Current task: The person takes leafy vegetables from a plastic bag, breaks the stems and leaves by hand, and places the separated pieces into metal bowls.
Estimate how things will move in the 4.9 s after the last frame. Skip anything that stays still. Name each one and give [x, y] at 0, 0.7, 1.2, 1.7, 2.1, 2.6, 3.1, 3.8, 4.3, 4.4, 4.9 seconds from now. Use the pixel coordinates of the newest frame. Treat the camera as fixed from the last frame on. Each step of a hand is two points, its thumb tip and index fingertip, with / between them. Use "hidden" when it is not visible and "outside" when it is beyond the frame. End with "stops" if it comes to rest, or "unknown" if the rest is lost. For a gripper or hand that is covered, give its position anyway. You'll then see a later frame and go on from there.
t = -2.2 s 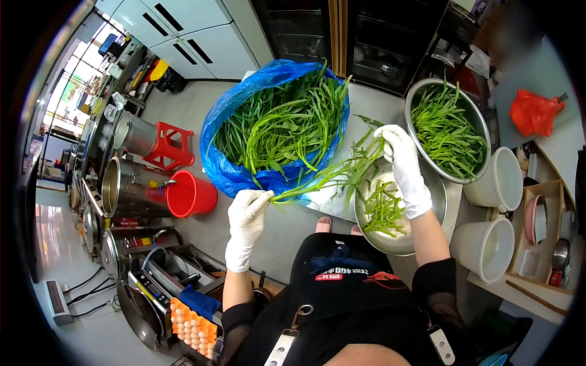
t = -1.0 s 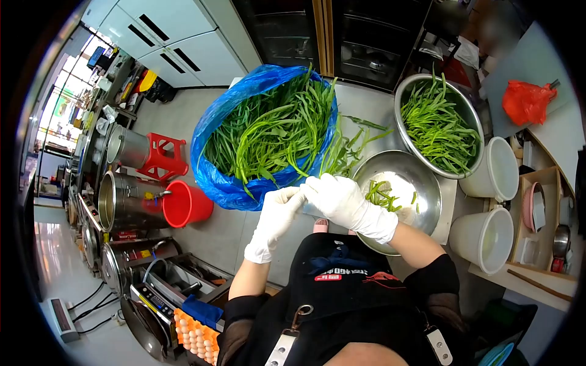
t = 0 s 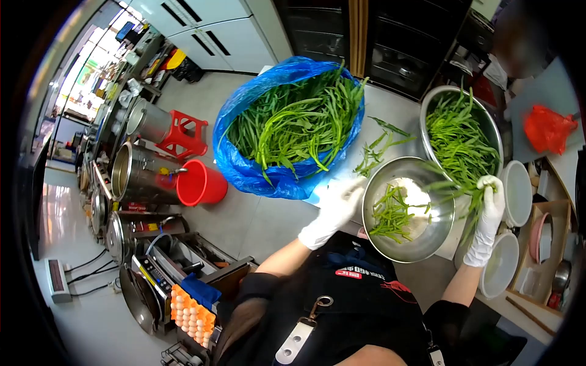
bunch of leafy greens: [465, 190] [429, 209] [426, 214] [358, 203] [370, 178] [374, 171] [365, 182] [359, 189] [382, 174] [383, 174] [385, 180]
water spinach stalk: hidden hidden hidden [310, 136] [308, 145] [313, 143] [316, 144] [316, 137] [323, 134] [322, 134] [331, 132]
left hand: [361, 191]/[363, 179] [256, 155]/[250, 155] [274, 154]/[256, 135] [301, 169]/[278, 134] [306, 176]/[283, 140] [311, 172]/[290, 138] [316, 177]/[296, 142] [298, 166]/[298, 157] [330, 172]/[336, 164] [335, 168]/[331, 158] [331, 165]/[332, 161]
right hand: [487, 186]/[485, 181] [451, 166]/[445, 163] [441, 168]/[433, 164] [328, 166]/[326, 159] [314, 178]/[310, 169] [320, 173]/[318, 167] [322, 171]/[324, 166] [330, 149]/[326, 132] [346, 157]/[337, 138] [346, 158]/[338, 137] [351, 155]/[350, 134]

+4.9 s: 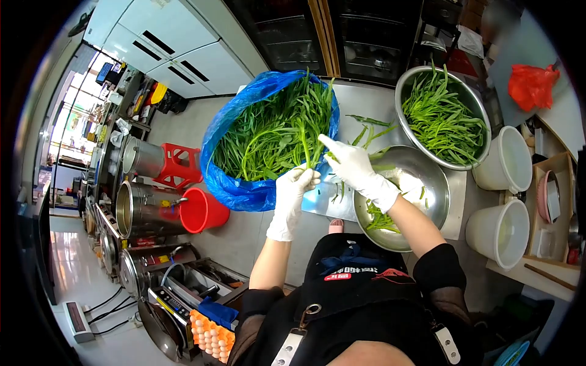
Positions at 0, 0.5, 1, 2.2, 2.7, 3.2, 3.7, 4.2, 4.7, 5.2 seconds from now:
bunch of leafy greens: [366, 174] [379, 183] [370, 189] [376, 189] [386, 197] [400, 185] [414, 169] [382, 203] [382, 209] [383, 212]
water spinach stalk: [305, 139] [305, 141] [308, 142] [311, 138] [318, 132] [352, 149] [350, 171] [339, 193] [338, 187] [340, 187]
left hand: [310, 170]/[312, 166] [307, 166]/[314, 163] [308, 166]/[314, 164] [321, 164]/[325, 160] [299, 199]/[301, 190] [293, 197]/[300, 184] [289, 189]/[295, 173] [293, 186]/[303, 166] [291, 182]/[304, 165] [296, 183]/[310, 165]
right hand: [327, 157]/[322, 137] [321, 172]/[322, 170] [328, 164]/[323, 155] [326, 179]/[326, 178] [379, 148]/[375, 153] [376, 155]/[374, 151] [366, 170]/[366, 166] [350, 191]/[348, 189] [352, 191]/[359, 196] [353, 192]/[351, 194]

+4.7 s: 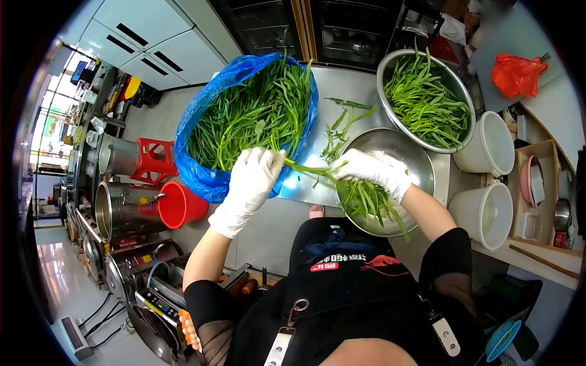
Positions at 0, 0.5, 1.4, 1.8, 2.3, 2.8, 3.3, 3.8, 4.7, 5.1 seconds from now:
bunch of leafy greens: [368, 194] [369, 197] [356, 158] [423, 164] [397, 173] [382, 183] [354, 148] [362, 175] [409, 177] [402, 187]
water spinach stalk: hidden hidden hidden hidden [292, 126] [271, 119] [320, 150] [318, 175] hidden hidden
water spinach stalk: hidden hidden hidden hidden hidden hidden hidden hidden [282, 129] [268, 117]
left hand: [270, 169]/[284, 151] [276, 170]/[291, 150] [314, 179]/[321, 172] [356, 178]/[352, 167] [284, 156]/[290, 154] [264, 179]/[265, 172] [283, 185]/[285, 176] [301, 182]/[305, 190] [290, 160]/[284, 161] [261, 143]/[265, 139]
right hand: [336, 176]/[343, 181] [337, 177]/[334, 179] [332, 179]/[324, 165] [442, 126]/[434, 122] [420, 127]/[412, 126] [374, 134]/[374, 135] [303, 180]/[290, 163] [317, 175]/[314, 165] [426, 132]/[422, 130] [413, 139]/[407, 136]

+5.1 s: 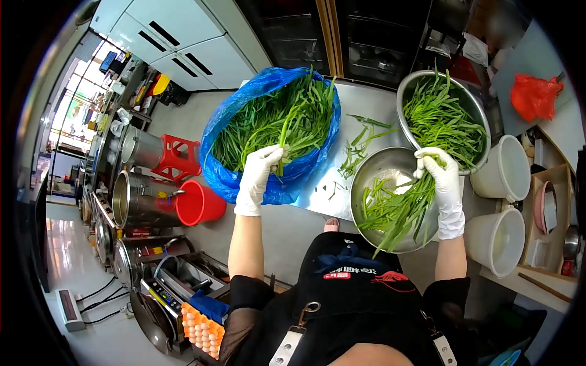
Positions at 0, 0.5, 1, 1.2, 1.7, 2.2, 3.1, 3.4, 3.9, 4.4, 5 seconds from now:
bunch of leafy greens: [410, 203] [364, 173] [368, 151] [354, 146] [362, 163] [374, 169] [394, 179] [396, 171] [421, 154] [512, 114] hidden
water spinach stalk: [291, 128] [296, 127] [302, 175] [300, 172] [310, 145] [323, 142] [361, 143] [359, 146] [394, 152] hidden hidden
left hand: [282, 152]/[286, 148] [274, 185]/[274, 175] [273, 188]/[279, 180] [273, 184]/[275, 176] [236, 161]/[230, 145] [270, 147]/[269, 135] [334, 158]/[334, 152] [326, 160]/[328, 160] [358, 165]/[362, 171] [382, 208]/[388, 189] [247, 163]/[238, 166]
right hand: [423, 158]/[418, 155] [338, 151]/[336, 143] [315, 175]/[310, 170] [316, 170]/[313, 166] [332, 149]/[327, 142] [349, 149]/[345, 143] [380, 139]/[379, 141] [384, 123]/[385, 121] [371, 173]/[372, 164] [483, 101]/[485, 94] [439, 149]/[444, 118]

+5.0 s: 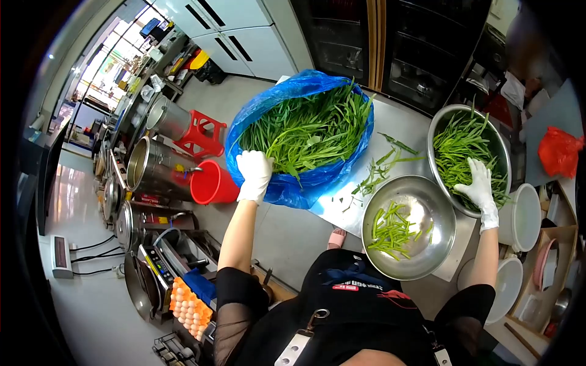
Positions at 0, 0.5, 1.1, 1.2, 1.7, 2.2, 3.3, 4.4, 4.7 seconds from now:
long water spinach stalk: [288, 139] [294, 129] [306, 140] [305, 143] [322, 140] [317, 122] [335, 117] [341, 111] [336, 115]
left hand: [271, 160]/[262, 161] [266, 152]/[259, 151] [281, 175]/[278, 174] [285, 180]/[281, 177] [295, 180]/[297, 181] [272, 169]/[276, 168] [291, 171]/[299, 170] [309, 173]/[319, 169] [316, 171]/[326, 169]
right hand: [459, 188]/[471, 158] [432, 188]/[439, 171] [323, 139]/[323, 131] [319, 143]/[318, 136] [335, 141]/[335, 137] [384, 159]/[383, 155] [398, 162]/[396, 160] [328, 194]/[321, 177] [330, 187]/[332, 182]

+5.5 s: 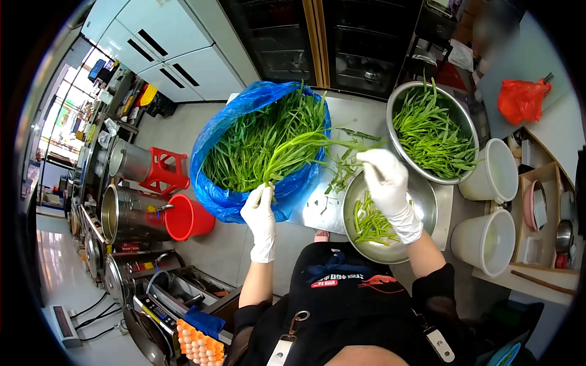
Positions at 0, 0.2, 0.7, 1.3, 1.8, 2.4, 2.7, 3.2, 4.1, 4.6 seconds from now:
long water spinach stalk: [307, 146] [303, 156] [310, 168] [352, 159] [381, 204] [418, 201] [383, 201] [323, 205] [348, 195] [353, 195]
left hand: [269, 189]/[269, 184] [266, 193]/[263, 187] [276, 195]/[271, 188] [300, 191]/[301, 183] [345, 205]/[353, 202] [241, 174]/[245, 173] [248, 177]/[249, 174] [298, 182]/[294, 171] [268, 172]/[268, 166] [231, 179]/[233, 176]
right hand: [366, 164]/[362, 159] [358, 150]/[354, 142] [325, 168]/[321, 160] [319, 180]/[310, 168] [386, 165]/[379, 165] [429, 161]/[419, 159] [378, 169]/[370, 170] [299, 175]/[296, 175] [338, 158]/[333, 160] [351, 161]/[344, 163]

